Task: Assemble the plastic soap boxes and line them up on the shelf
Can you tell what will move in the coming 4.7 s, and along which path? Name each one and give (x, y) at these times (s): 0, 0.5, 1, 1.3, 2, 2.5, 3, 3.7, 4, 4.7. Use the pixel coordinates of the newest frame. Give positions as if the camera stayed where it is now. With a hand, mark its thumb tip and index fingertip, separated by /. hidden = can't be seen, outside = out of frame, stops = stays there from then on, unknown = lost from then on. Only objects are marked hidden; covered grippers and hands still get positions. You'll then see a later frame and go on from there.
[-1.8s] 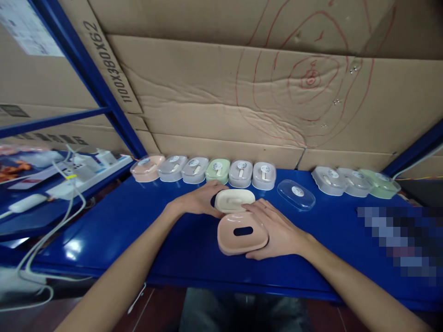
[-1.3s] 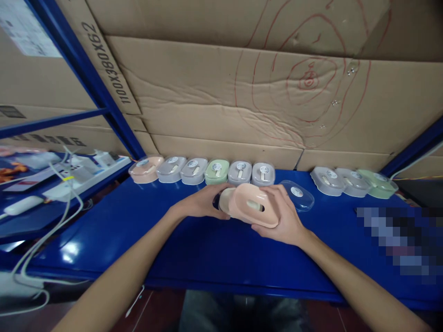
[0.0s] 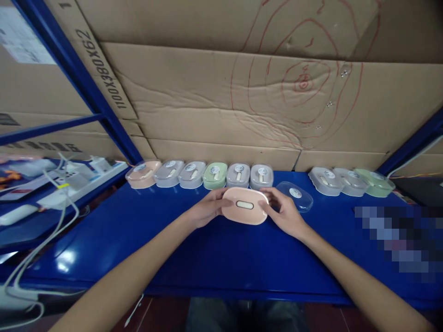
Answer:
cream soap box base: (244, 206) (237, 204) (245, 209) (248, 214) (248, 215) (247, 215) hidden hidden hidden (245, 208)
clear lid with round sticker: (296, 196) (291, 193) (261, 200) (252, 209) (251, 211) (249, 211) (250, 203) (248, 204) (247, 203) (245, 201)
left hand: (237, 203)/(241, 194) (234, 197)/(238, 192) (234, 187)/(246, 195) (239, 189)/(251, 195) (248, 204)/(252, 201) (248, 206)/(251, 202) (241, 204)/(245, 190) (241, 196)/(244, 193) (240, 194)/(244, 194) (237, 189)/(246, 193)
right hand: (261, 201)/(260, 192) (284, 199)/(289, 185) (258, 211)/(261, 182) (248, 227)/(247, 195) (248, 227)/(244, 198) (248, 227)/(243, 198) (261, 198)/(256, 193) (259, 200)/(253, 199) (259, 198)/(252, 201) (255, 213)/(255, 187)

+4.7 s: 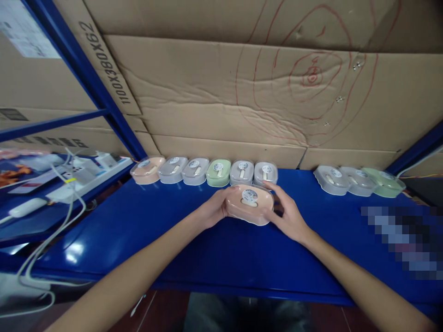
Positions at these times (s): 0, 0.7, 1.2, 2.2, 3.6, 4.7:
pink slotted soap box shell: (249, 204) (311, 190) (309, 181) (313, 178) stops
clear lid with round sticker: (250, 198) (312, 185) (310, 177) (314, 173) stops
gray slotted soap box shell: (265, 174) (265, 174) (265, 174) (265, 174) (254, 217) (256, 222)
clear lid with round sticker: (266, 170) (266, 170) (266, 170) (266, 170) (256, 212) (275, 190)
left hand: (241, 186)/(250, 191) (230, 179)/(240, 187) (231, 181)/(242, 190) (233, 179)/(243, 191) (252, 238)/(259, 192) (251, 250)/(258, 200)
right hand: (259, 211)/(260, 184) (307, 198)/(324, 180) (304, 187)/(320, 179) (275, 194)/(277, 172) (253, 238)/(242, 208) (271, 201)/(269, 181)

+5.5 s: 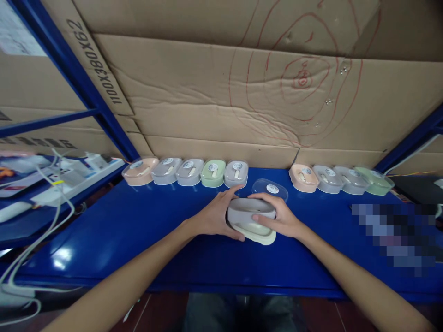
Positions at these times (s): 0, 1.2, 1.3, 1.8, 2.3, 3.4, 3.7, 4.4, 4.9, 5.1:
gray slotted soap box shell: (251, 214) (263, 195) (263, 195) (262, 196) (253, 210) (245, 224) (244, 224) (249, 218) stops
cream soap box base: (255, 233) (250, 225) (250, 226) (250, 226) (247, 234) (245, 224) (244, 224) (248, 220) stops
clear lid with round sticker: (271, 190) (271, 190) (271, 190) (271, 190) (271, 190) (271, 190) (271, 190) (268, 189) (247, 210) (247, 212)
left hand: (245, 243)/(245, 186) (245, 246)/(248, 208) (245, 246)/(248, 208) (243, 248)/(249, 212) (224, 188)/(233, 192) (241, 248)/(252, 211) (243, 250)/(252, 210) (248, 244)/(249, 206) (238, 245)/(244, 187) (238, 244)/(246, 192)
right hand: (252, 216)/(249, 198) (263, 203)/(263, 180) (263, 204)/(263, 180) (261, 211)/(258, 185) (253, 228)/(251, 195) (246, 251)/(242, 219) (245, 255)/(239, 221) (267, 200)/(267, 183) (254, 229)/(248, 198) (252, 234)/(244, 203)

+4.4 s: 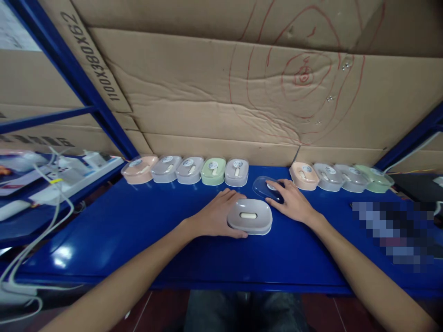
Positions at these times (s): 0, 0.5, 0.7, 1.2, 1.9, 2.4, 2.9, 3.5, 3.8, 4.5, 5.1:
clear lid with round sticker: (268, 187) (248, 207) (248, 210) (247, 210) (248, 210) (249, 210) stops
left hand: (249, 242)/(249, 204) (239, 243)/(244, 185) (239, 242)/(246, 190) (241, 240)/(247, 196) (242, 240)/(247, 195) (242, 240)/(248, 196) (242, 239)/(248, 195) (242, 240)/(248, 194) (243, 239)/(249, 194) (246, 237)/(250, 194) (247, 234)/(250, 196)
right hand: (267, 198)/(266, 181) (254, 227)/(248, 196) (253, 231)/(244, 201) (252, 232)/(242, 203) (253, 231)/(240, 205) (252, 230)/(237, 206) (253, 230)/(240, 204) (253, 232)/(240, 206) (251, 230)/(240, 206) (249, 232)/(239, 204) (253, 231)/(248, 194)

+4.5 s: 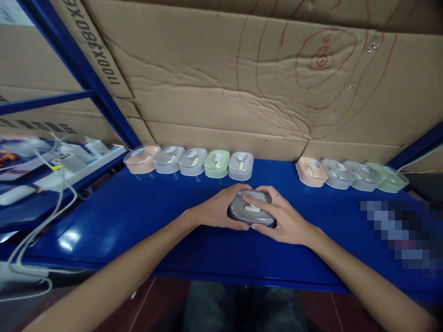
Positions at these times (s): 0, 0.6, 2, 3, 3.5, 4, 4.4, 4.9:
gray slotted soap box shell: (251, 209) (254, 207) (256, 203) (284, 181) (287, 172) (289, 168) stops
cream soap box base: (252, 210) (253, 210) (256, 204) (285, 183) hidden hidden hidden (288, 169)
clear lid with round sticker: (253, 203) (256, 203) (259, 197) (285, 176) (288, 167) (289, 163) stops
left hand: (249, 232)/(255, 188) (251, 229)/(255, 190) (249, 217)/(256, 186) (248, 205)/(252, 186) (247, 204)/(249, 188) (246, 204)/(248, 189) (241, 193)/(241, 180) (234, 184)/(236, 174)
right hand: (253, 227)/(243, 198) (257, 226)/(253, 188) (260, 222)/(256, 182) (278, 189)/(290, 174) (281, 186)/(283, 169) (278, 185)/(281, 167) (277, 186)/(281, 166) (250, 199)/(246, 173)

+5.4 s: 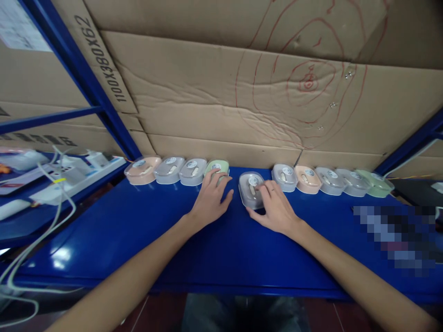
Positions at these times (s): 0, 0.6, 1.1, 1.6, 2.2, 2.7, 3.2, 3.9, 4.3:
gray slotted soap box shell: (252, 190) (254, 212) (253, 215) (256, 232) (254, 225) (253, 223) (264, 202) (281, 178) (290, 173)
cream soap box base: (252, 192) (254, 213) (253, 217) (256, 232) (253, 226) (254, 224) (255, 224) (251, 206) (248, 198)
clear lid with round sticker: (252, 184) (255, 206) (255, 208) (263, 192) stops
left hand: (231, 189)/(234, 181) (249, 232)/(250, 188) (249, 240)/(249, 187) (246, 258)/(252, 215) (246, 254)/(252, 209) (245, 251)/(252, 207) (246, 245)/(251, 194) (247, 224)/(249, 191) (241, 201)/(242, 182)
right hand: (247, 207)/(251, 191) (260, 225)/(255, 208) (250, 231)/(247, 197) (259, 202)/(260, 183) (256, 229)/(249, 196) (255, 246)/(244, 201) (267, 205)/(263, 186) (298, 168)/(273, 167) (310, 165)/(281, 169)

